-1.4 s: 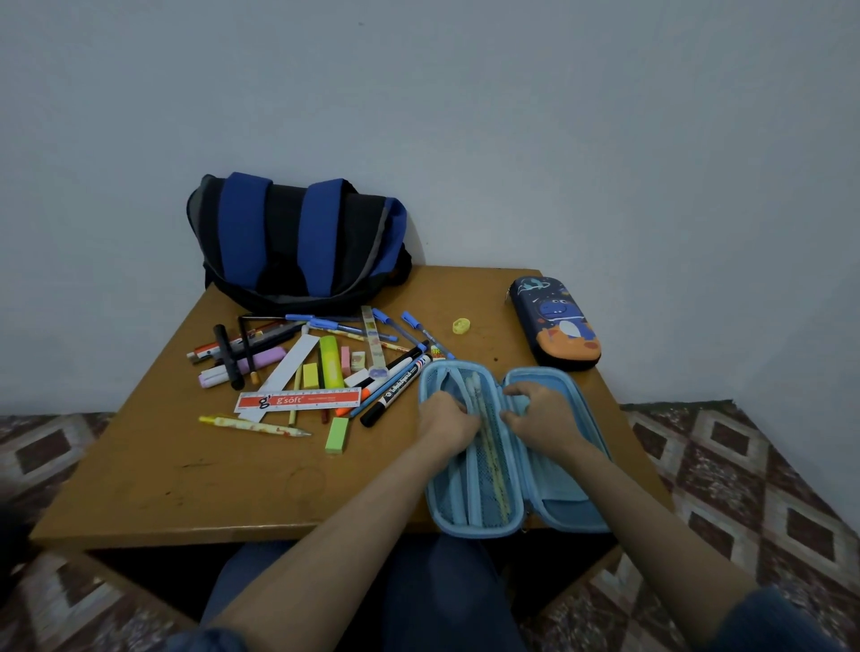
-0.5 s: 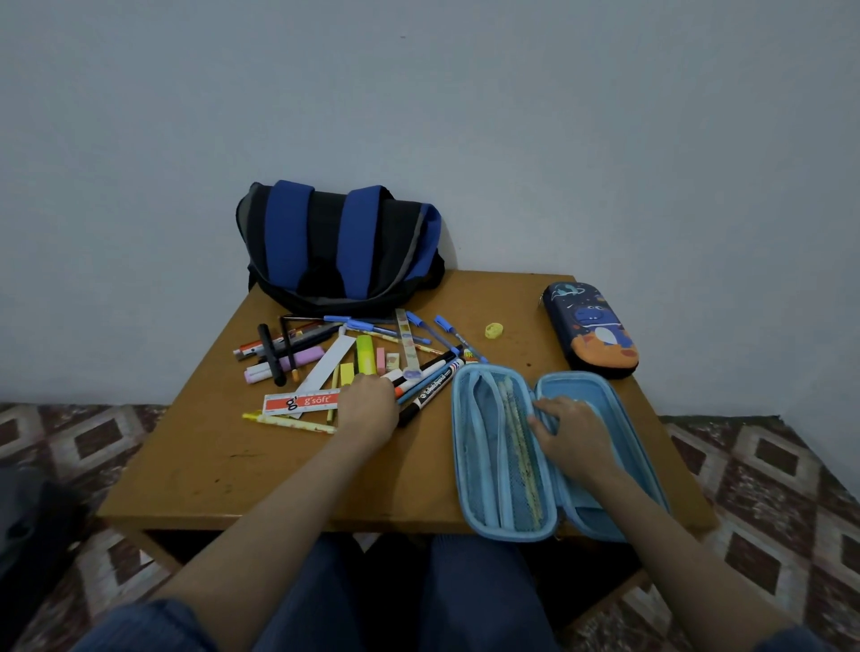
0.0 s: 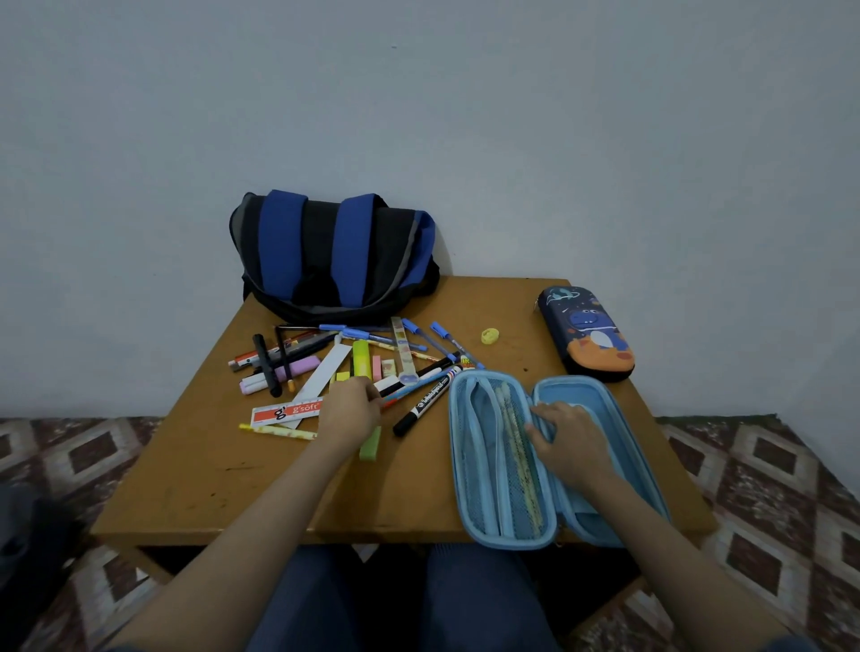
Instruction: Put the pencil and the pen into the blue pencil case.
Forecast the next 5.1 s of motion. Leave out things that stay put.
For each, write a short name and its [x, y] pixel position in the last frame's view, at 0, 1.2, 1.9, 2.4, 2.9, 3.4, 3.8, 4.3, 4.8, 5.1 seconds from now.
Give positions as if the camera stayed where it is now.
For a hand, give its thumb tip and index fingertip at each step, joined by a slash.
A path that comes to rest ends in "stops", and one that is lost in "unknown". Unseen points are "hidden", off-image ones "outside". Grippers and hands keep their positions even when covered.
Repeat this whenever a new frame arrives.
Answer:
blue pencil: [414, 386] [452, 404] [512, 474] hidden hidden hidden hidden hidden hidden hidden
yellow pencil with white cap: [330, 403] [330, 403] [330, 403] [330, 403] [329, 395] [328, 388] [327, 383] [367, 394] [397, 385] [431, 389]
left hand: [379, 394]/[374, 392] [412, 344]/[405, 340] [502, 411]/[489, 410] [513, 444]/[505, 454] [365, 376]/[368, 381] [322, 410]/[313, 405] [338, 402]/[327, 412] [391, 426]/[385, 427] [420, 417]/[427, 423] [448, 417]/[457, 430]

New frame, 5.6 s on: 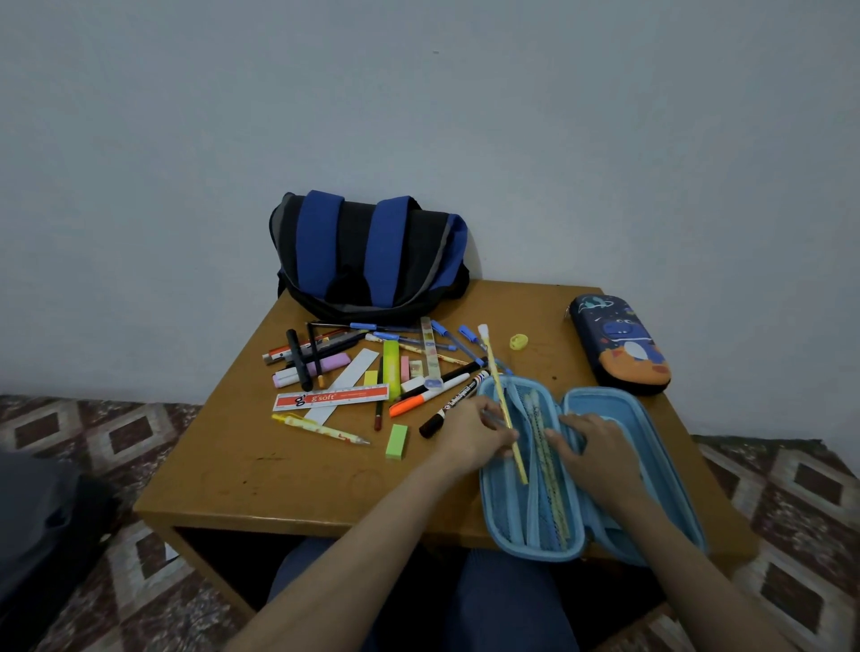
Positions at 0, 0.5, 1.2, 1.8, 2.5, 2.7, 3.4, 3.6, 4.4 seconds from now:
yellow pencil with white cap: [504, 403] [509, 404] [541, 468] hidden hidden hidden hidden hidden hidden
patterned yellow pencil with white cap: [421, 351] [421, 351] [421, 351] [421, 351] [416, 351] [409, 346] [450, 323] [464, 340] [520, 459]
left hand: [514, 431]/[507, 417] [523, 444]/[515, 423] [530, 437]/[521, 433] [403, 341]/[403, 343] [367, 342]/[372, 333] [364, 332]/[368, 330] [424, 287]/[419, 281] [433, 292]/[417, 270] [509, 426]/[505, 422]
right hand: [547, 429]/[560, 418] [545, 430]/[558, 419] [545, 429]/[560, 417] [555, 414]/[559, 415] stops

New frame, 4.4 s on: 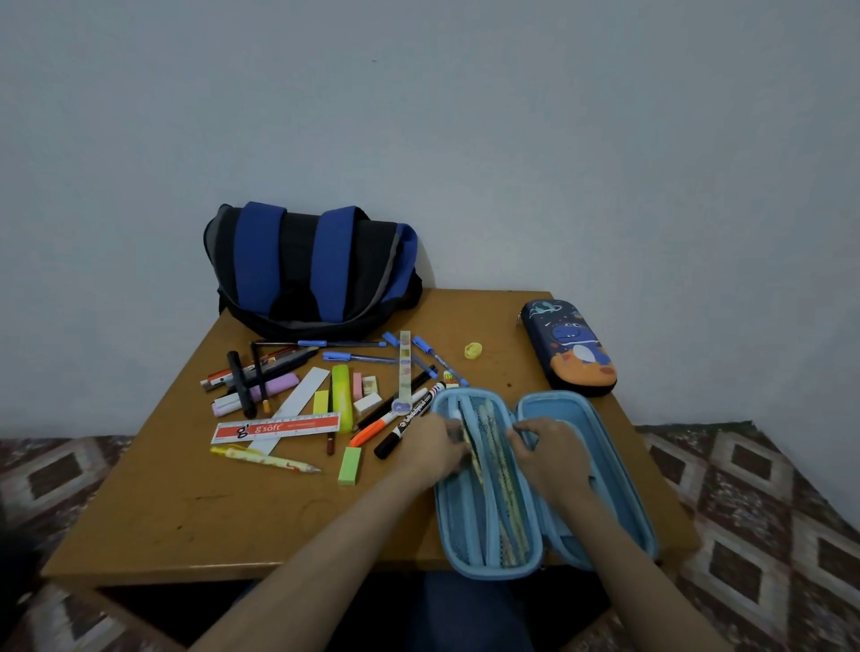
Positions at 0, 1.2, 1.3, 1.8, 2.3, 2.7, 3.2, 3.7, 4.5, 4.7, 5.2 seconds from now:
black pencil: [400, 394] [400, 394] [400, 394] [400, 394] [400, 394] [400, 394] [397, 400] [394, 400] [442, 446] [450, 442] [488, 483]
left hand: [465, 439]/[461, 434] [480, 444]/[483, 418] [482, 441]/[483, 426] [489, 446]/[472, 449] [477, 443]/[468, 444] [444, 401]/[443, 413] [367, 418]/[354, 415] [368, 419]/[359, 412] [404, 375]/[398, 369] [412, 390]/[406, 388] [458, 421]/[462, 412]

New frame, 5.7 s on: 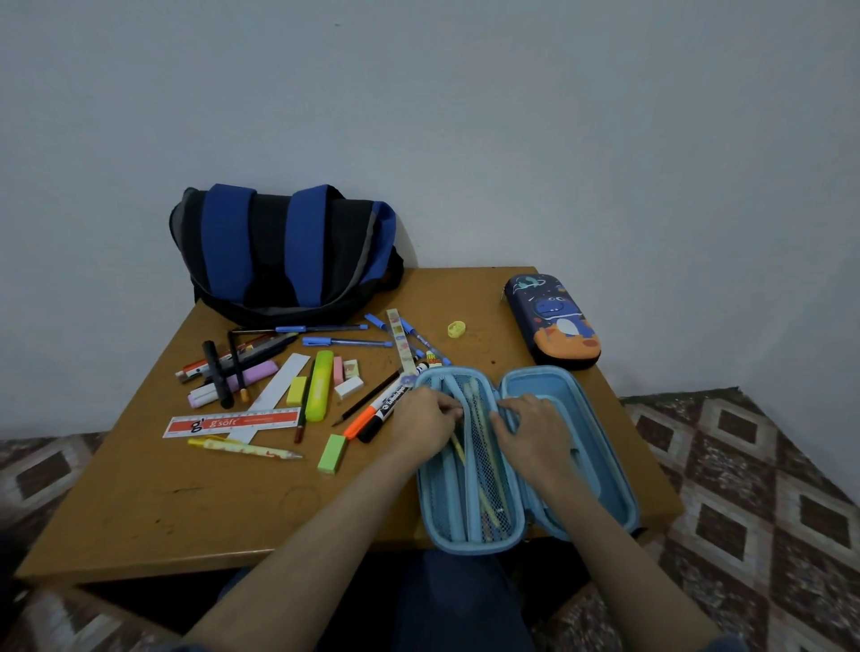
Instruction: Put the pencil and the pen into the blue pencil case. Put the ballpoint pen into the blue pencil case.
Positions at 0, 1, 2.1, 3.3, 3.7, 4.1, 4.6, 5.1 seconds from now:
blue ballpoint pen: [344, 343] [344, 343] [344, 343] [344, 343] [344, 343] [338, 341] [370, 305] [519, 352]
left hand: [454, 401]/[458, 400] [458, 407]/[457, 413] [398, 403]/[396, 388] [180, 446]/[138, 428] [183, 444]/[137, 424] [190, 440]/[142, 424] [206, 428]/[168, 401] [481, 423]/[469, 377]
right hand: [492, 404]/[498, 395] [492, 406]/[498, 395] [467, 417]/[499, 399] [331, 359]/[336, 350] [352, 336]/[348, 336] [351, 341]/[359, 340] [363, 318]/[372, 314] [512, 341]/[518, 346]

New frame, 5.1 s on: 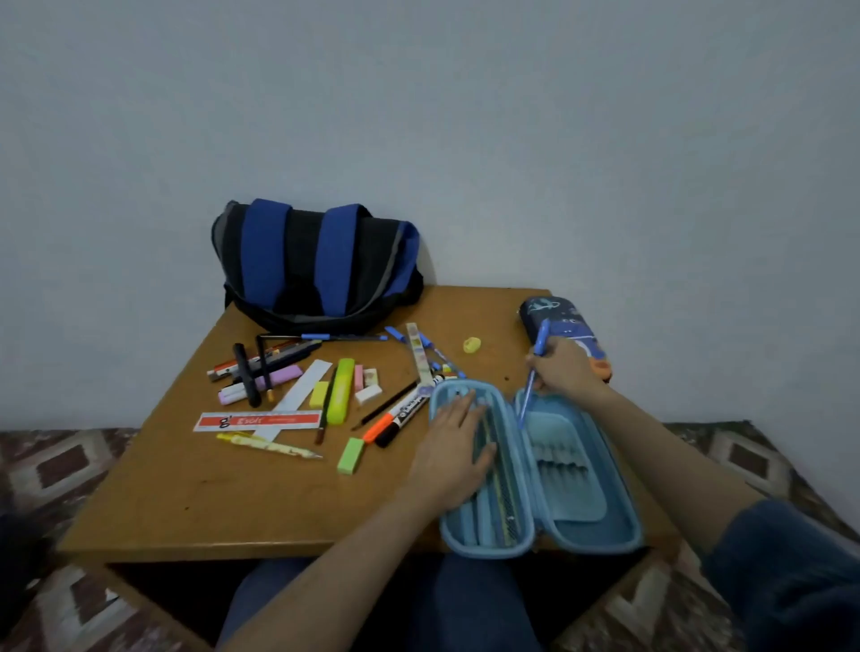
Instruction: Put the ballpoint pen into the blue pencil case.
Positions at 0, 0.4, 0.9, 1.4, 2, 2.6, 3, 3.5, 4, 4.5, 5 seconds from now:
blue ballpoint pen: [533, 368] [552, 387] [534, 409] [536, 450] [535, 458] stops
blue ballpoint pen: [442, 356] [442, 356] [442, 356] [442, 356] [442, 356] [442, 356] [435, 348] [480, 322] [559, 358] [558, 388] [540, 400]
left hand: [495, 434]/[485, 390] [515, 467]/[504, 420] [520, 472]/[506, 417] [518, 471]/[504, 416] [518, 468]/[504, 413] [418, 413]/[398, 387] [412, 419]/[395, 383] [414, 410]/[397, 379] [514, 449]/[503, 407] [512, 463]/[506, 419] [513, 463]/[505, 419]
right hand: [527, 358]/[532, 363] [551, 372]/[560, 338] [535, 385]/[534, 362] [527, 423]/[523, 403] [523, 408]/[531, 415] [463, 350]/[466, 367] [432, 355]/[443, 363] [477, 325]/[481, 327] [554, 344]/[560, 361] [555, 362]/[563, 336] [538, 376]/[538, 352]

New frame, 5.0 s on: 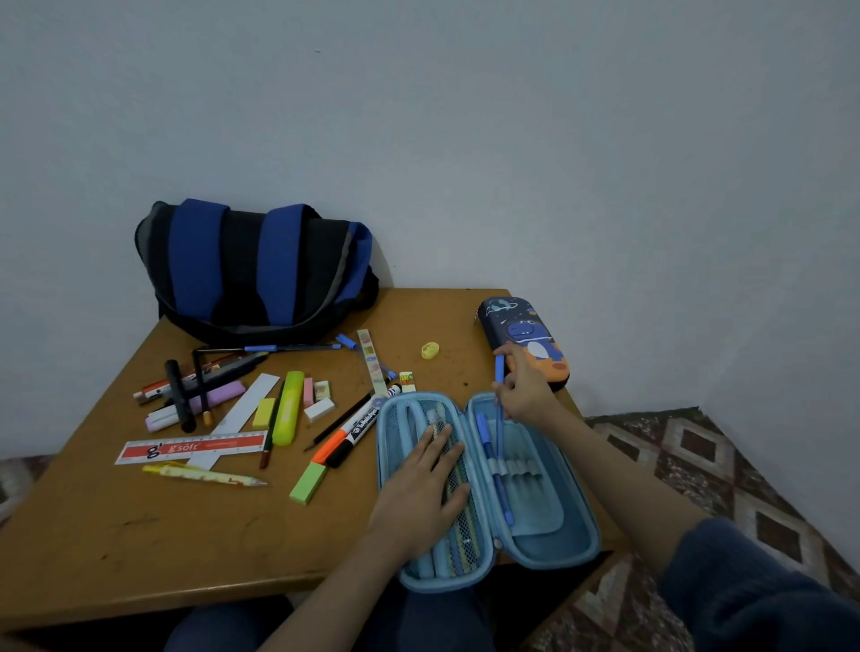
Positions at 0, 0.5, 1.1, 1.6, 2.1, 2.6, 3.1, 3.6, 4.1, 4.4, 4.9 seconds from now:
blue ballpoint pen: [499, 407] [504, 465] [505, 472] stops
blue ballpoint pen: [365, 356] [365, 356] [365, 356] [365, 356] [355, 355] [345, 357] [332, 354] [355, 334] [498, 378] [513, 398] [506, 410]
left hand: [472, 477]/[464, 429] [473, 477]/[464, 429] [329, 416]/[314, 381] [270, 433]/[251, 396] [270, 433]/[251, 395] [271, 434]/[251, 397] [268, 434]/[250, 399] [298, 419]/[287, 383] [459, 469]/[447, 418] [459, 481]/[448, 422] [459, 477]/[449, 420]
right hand: [497, 382]/[496, 356] [499, 418]/[491, 415] [443, 370]/[441, 379] [353, 342]/[344, 336] [352, 349]/[354, 344] [335, 350]/[345, 344] [327, 357]/[328, 349] [351, 306]/[350, 318] [490, 349]/[494, 327] [516, 362]/[508, 343] [509, 378]/[503, 365]

